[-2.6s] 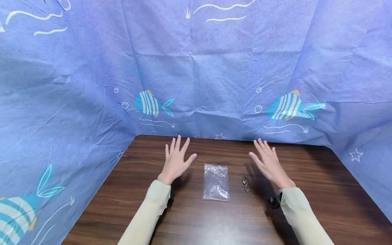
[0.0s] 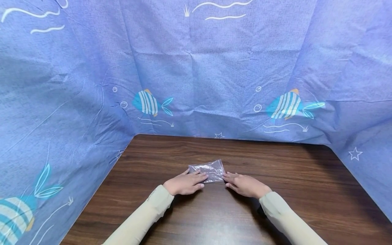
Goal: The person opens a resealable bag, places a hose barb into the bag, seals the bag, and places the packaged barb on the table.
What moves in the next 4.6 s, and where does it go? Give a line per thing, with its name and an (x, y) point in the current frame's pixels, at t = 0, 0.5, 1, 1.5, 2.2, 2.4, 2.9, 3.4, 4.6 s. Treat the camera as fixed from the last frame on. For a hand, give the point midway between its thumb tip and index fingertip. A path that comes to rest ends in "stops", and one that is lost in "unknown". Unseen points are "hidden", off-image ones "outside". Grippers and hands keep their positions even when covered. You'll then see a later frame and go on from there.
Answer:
left hand: (205, 182) (203, 181) (205, 178) (215, 167) (216, 172) (216, 173) (217, 172) (218, 174) (216, 176)
right hand: (225, 182) (222, 184) (222, 180) (227, 166) (222, 170) (221, 171) (219, 171) stops

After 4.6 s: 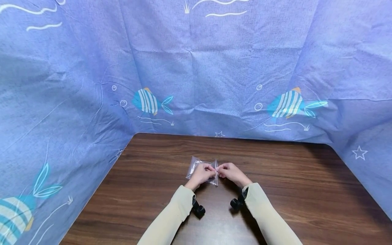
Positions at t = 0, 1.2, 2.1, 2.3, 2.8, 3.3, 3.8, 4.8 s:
clear resealable plastic bag: (203, 170) (203, 170) (205, 168) (208, 168) (210, 170) stops
left hand: (216, 175) (215, 174) (209, 171) (208, 171) (206, 170) (205, 171) (206, 169) (216, 169)
right hand: (217, 172) (218, 172) (220, 170) (221, 170) stops

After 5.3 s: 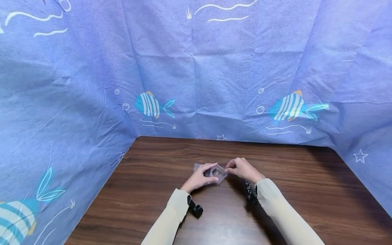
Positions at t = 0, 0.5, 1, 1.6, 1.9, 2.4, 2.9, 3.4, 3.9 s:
right hand: (227, 171) (237, 170) (248, 176) (249, 180) (249, 181) (249, 181) (249, 180) (249, 179) (245, 174)

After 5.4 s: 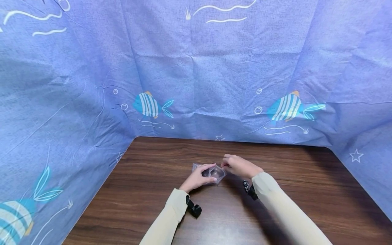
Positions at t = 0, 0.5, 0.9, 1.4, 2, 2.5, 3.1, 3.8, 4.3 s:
right hand: (223, 170) (221, 170) (223, 170) (234, 173) (245, 178) stops

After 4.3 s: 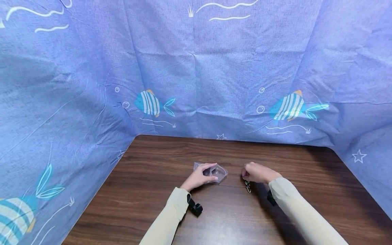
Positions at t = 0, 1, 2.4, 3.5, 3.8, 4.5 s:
small metal hose barb: (244, 178) (236, 170) (224, 167) (219, 171) stops
right hand: (248, 179) (240, 171) (224, 170) (222, 170) (228, 172) (243, 179)

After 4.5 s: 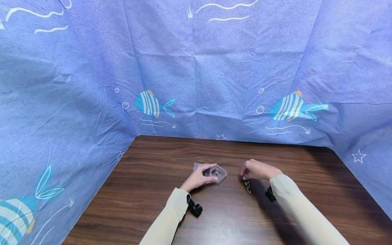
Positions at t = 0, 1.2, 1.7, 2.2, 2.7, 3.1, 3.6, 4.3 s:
small metal hose barb: hidden (246, 181) (246, 180) (244, 175) (235, 169) (229, 168) (225, 168) (222, 167)
right hand: (243, 179) (248, 183) (248, 183) (247, 177) (237, 170) (231, 169) (228, 170) (223, 169)

